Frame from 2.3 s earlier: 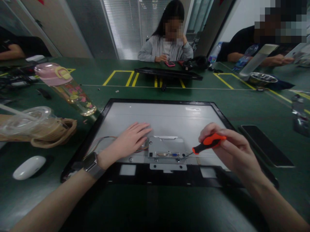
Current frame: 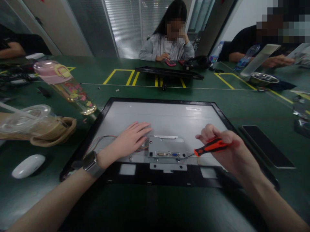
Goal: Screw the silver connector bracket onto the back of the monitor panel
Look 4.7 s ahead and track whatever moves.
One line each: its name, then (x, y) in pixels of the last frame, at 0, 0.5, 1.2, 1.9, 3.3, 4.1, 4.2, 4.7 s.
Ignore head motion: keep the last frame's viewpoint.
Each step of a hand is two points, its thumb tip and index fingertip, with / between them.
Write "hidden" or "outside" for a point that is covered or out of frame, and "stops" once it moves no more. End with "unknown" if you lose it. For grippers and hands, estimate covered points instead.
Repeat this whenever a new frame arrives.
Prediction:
right hand: (233, 142)/(224, 147) (229, 141)/(224, 145) (224, 138)/(222, 132) (233, 145)/(233, 148) (229, 139)/(222, 136) (221, 141)/(222, 141) (217, 139)/(219, 138) (225, 143)/(221, 140)

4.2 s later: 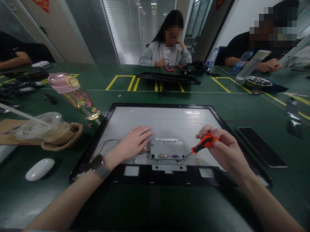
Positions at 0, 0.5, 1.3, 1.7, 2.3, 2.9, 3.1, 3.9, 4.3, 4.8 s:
orange and black screwdriver: (201, 145) (203, 147) (209, 152) (210, 156) (209, 155) (208, 155) (209, 152) stops
left hand: (148, 140)/(153, 134) (147, 141)/(153, 134) (147, 141)/(153, 134) (148, 140)/(153, 134) (148, 140)/(153, 134) (148, 140)/(154, 134) (148, 140)/(153, 134) (148, 141)/(154, 134) (149, 144)/(157, 139) (150, 143)/(157, 139)
right hand: (211, 141)/(213, 140) (217, 145)/(214, 142) (227, 152)/(218, 148) (229, 159)/(223, 156) (225, 161)/(222, 154) (227, 161)/(226, 160) (225, 153)/(222, 147) (222, 155)/(222, 150) (224, 151)/(221, 141) (228, 149)/(223, 146)

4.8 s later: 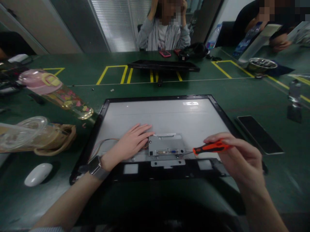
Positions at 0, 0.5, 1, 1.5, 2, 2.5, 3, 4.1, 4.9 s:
right hand: (229, 147)/(223, 144) (224, 150)/(219, 144) (226, 147)/(220, 143) (223, 148)/(220, 138) (221, 154)/(223, 151) (218, 152)/(219, 147) (219, 156)/(220, 154) (226, 148)/(220, 144) (217, 149)/(217, 145)

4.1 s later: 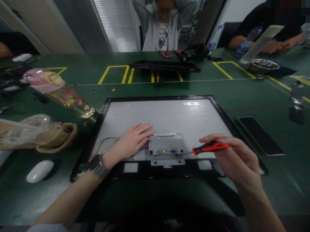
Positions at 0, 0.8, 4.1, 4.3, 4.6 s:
left hand: (148, 139)/(155, 133) (148, 138)/(155, 133) (171, 164)/(176, 165) (171, 162)/(177, 166) (146, 133)/(150, 126)
right hand: (226, 147)/(219, 143) (217, 149)/(216, 145) (220, 150)/(216, 140) (223, 153)/(219, 148) (226, 152)/(219, 151)

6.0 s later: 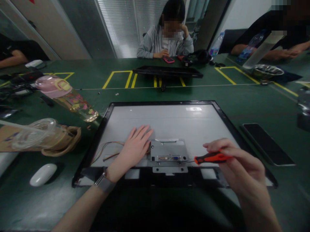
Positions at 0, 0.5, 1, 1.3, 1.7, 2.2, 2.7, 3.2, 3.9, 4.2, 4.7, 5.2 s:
orange and black screwdriver: (209, 158) (212, 158) (211, 157) (209, 155) (208, 155) (211, 163) (212, 164) (212, 163) (211, 159) (211, 166) (211, 164) (210, 163)
right hand: (228, 159)/(222, 156) (226, 156)/(226, 154) (218, 158)/(219, 149) (221, 157)/(219, 145) (222, 156)/(217, 143) (230, 164)/(225, 163) (232, 166)/(227, 164) (232, 164)/(227, 162) (231, 161)/(224, 156) (236, 172)/(229, 170) (235, 167)/(231, 164) (229, 166)/(231, 153)

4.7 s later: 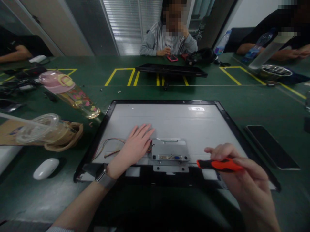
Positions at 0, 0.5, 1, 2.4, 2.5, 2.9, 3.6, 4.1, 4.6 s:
orange and black screwdriver: (214, 165) (213, 164) (214, 167) (215, 167) (214, 165) (216, 170) (213, 168) (214, 171) (214, 173)
right hand: (239, 169)/(235, 166) (233, 167)/(236, 155) (238, 173)/(238, 170) (236, 174)/(234, 173) (237, 170)/(235, 161) (244, 181)/(240, 182) (242, 178)/(233, 177) (247, 180)/(237, 177) (245, 190)/(239, 183)

